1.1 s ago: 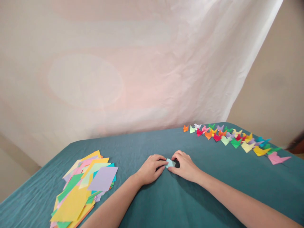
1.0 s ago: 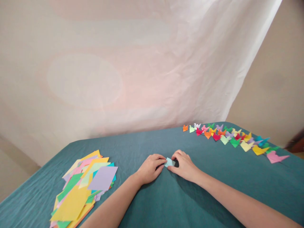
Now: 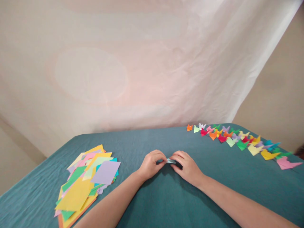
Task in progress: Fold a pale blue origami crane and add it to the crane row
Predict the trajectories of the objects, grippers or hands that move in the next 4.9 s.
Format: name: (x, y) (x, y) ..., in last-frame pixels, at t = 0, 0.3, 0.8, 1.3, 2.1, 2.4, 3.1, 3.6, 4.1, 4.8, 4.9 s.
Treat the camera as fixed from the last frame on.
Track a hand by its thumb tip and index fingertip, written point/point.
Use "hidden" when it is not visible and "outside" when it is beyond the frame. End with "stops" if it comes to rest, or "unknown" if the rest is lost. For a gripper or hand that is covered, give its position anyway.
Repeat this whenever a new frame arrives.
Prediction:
left hand: (166, 162)/(169, 163) (164, 161)/(168, 161) (167, 163)/(169, 163) (170, 170)/(172, 165) (169, 168)/(170, 163) (169, 168)/(170, 163) (169, 170)/(171, 163) (169, 166)/(171, 162) stops
right hand: (173, 163)/(170, 161) (175, 162)/(170, 162) (175, 162)/(173, 164) (177, 167)/(170, 164) (181, 166)/(175, 166) (181, 166)/(175, 166) (180, 167)/(174, 167) (179, 168)/(171, 166) (179, 169)/(170, 167) (176, 159)/(172, 160) (175, 160)/(172, 160)

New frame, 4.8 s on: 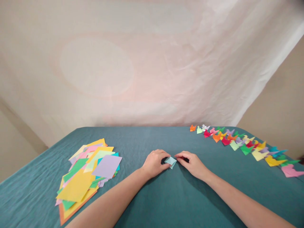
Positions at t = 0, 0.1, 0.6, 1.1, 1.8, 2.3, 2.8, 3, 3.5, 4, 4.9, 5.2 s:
left hand: (171, 166)/(172, 158) (171, 166)/(172, 158) (171, 163)/(172, 157) (170, 162)/(173, 157) (170, 162)/(173, 157) (170, 162)/(174, 156) (171, 158)/(173, 156) (170, 159)/(174, 157) (173, 160)/(175, 158) (173, 160)/(175, 158) (173, 164)/(175, 159) (173, 165)/(175, 159)
right hand: (178, 158)/(175, 159) (178, 159)/(174, 159) (176, 159)/(172, 158) (174, 159)/(172, 159) (172, 158)/(171, 159) (171, 159)/(172, 159) (172, 159)/(172, 159) (172, 159)/(172, 159) (173, 160)/(172, 158) (173, 159)/(172, 158) (175, 160)/(173, 162) (178, 160)/(174, 161)

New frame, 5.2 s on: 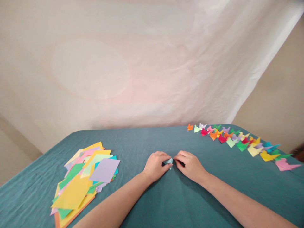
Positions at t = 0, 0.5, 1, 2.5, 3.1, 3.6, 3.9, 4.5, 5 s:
left hand: (172, 165)/(173, 160) (171, 165)/(173, 160) (170, 166)/(174, 161) (173, 172)/(174, 162) (173, 172)/(174, 164) (174, 174)/(173, 163) (174, 175)/(173, 162) (175, 177)/(174, 163) (175, 177)/(174, 165)
right hand: (177, 161)/(173, 161) (177, 165)/(174, 164) (178, 165)/(173, 165) (173, 164)/(173, 166) (172, 168)/(174, 169) (179, 162)/(174, 162) (178, 164)/(173, 164) (177, 163)/(172, 166) (172, 170)/(172, 172)

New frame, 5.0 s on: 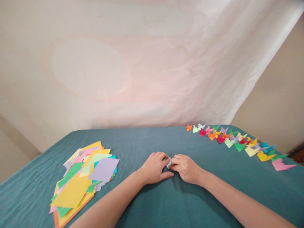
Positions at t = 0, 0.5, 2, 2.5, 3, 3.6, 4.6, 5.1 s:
left hand: (174, 177)/(172, 164) (173, 176)/(173, 162) (164, 166)/(169, 162) (165, 164)/(169, 160) (165, 161)/(168, 160) (163, 158)/(168, 158) (164, 160)/(167, 157) (166, 159)/(167, 157)
right hand: (171, 170)/(170, 171) (177, 160)/(171, 164) (176, 160)/(169, 157) (172, 162)/(168, 161) (168, 160)/(165, 159) stops

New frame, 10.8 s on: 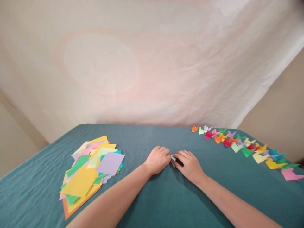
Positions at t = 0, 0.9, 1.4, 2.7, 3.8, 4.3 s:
left hand: (171, 159)/(167, 161) (172, 159)/(168, 160) (171, 159)/(168, 161) (171, 159)/(170, 159) (168, 158)/(172, 156) (173, 161)/(175, 159)

